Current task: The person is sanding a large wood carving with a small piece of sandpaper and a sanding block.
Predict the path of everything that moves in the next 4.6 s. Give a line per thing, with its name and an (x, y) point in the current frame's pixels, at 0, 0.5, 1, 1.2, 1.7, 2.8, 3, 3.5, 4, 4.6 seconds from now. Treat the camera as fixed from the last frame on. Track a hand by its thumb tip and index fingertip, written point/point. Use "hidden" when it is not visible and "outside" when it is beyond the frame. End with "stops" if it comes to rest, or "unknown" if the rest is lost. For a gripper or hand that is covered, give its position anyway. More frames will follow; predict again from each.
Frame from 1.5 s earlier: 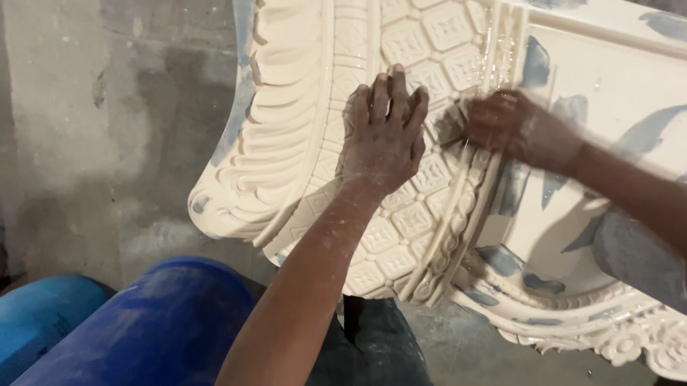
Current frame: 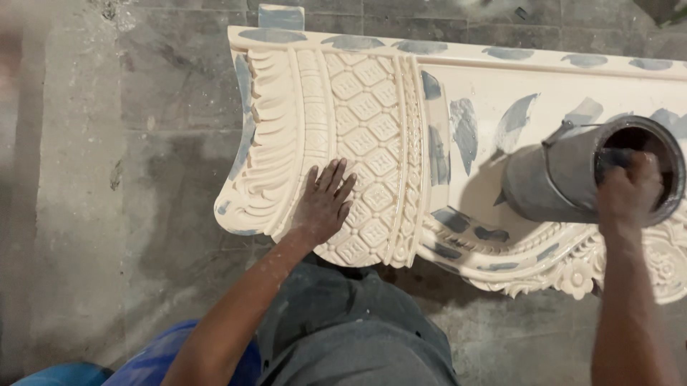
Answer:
small dark piece of sandpaper: (614, 160) (528, 143) (557, 156) (573, 163) (374, 201) (354, 164) (357, 123) hidden hidden (360, 213)
gray metal bucket with wire handle: (585, 174) (520, 158) (484, 165) stops
left hand: (349, 203)/(352, 174) (335, 188)/(349, 163) (338, 190)/(351, 167) (334, 187)/(345, 169) (323, 105)/(323, 86) (327, 106)/(325, 88) stops
right hand: (618, 173)/(615, 165) (531, 156)/(529, 147) (516, 162)/(512, 159) (548, 170)/(552, 149) (356, 220)/(369, 194) (327, 191)/(345, 161) (332, 155)/(350, 127) (349, 120)/(368, 93) (335, 214)/(352, 186) (337, 240)/(353, 214)

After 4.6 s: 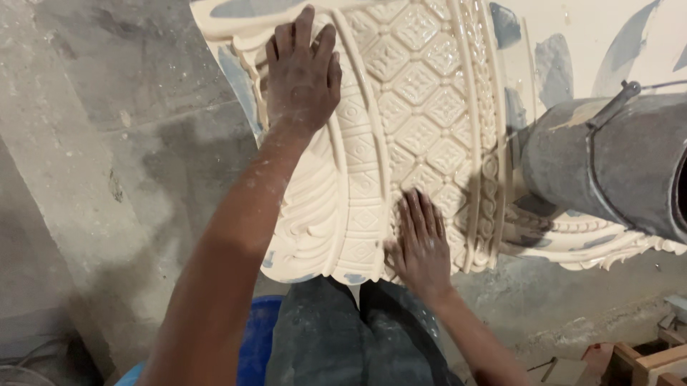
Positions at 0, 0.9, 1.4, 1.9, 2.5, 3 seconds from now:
small dark piece of sandpaper: (412, 194) (400, 270) (414, 271) (401, 282) hidden hidden
right hand: (388, 236)/(402, 197) (372, 303)/(393, 264) (382, 302)/(412, 262) (377, 325)/(395, 278) (397, 278)/(422, 237) (378, 196)/(406, 153)

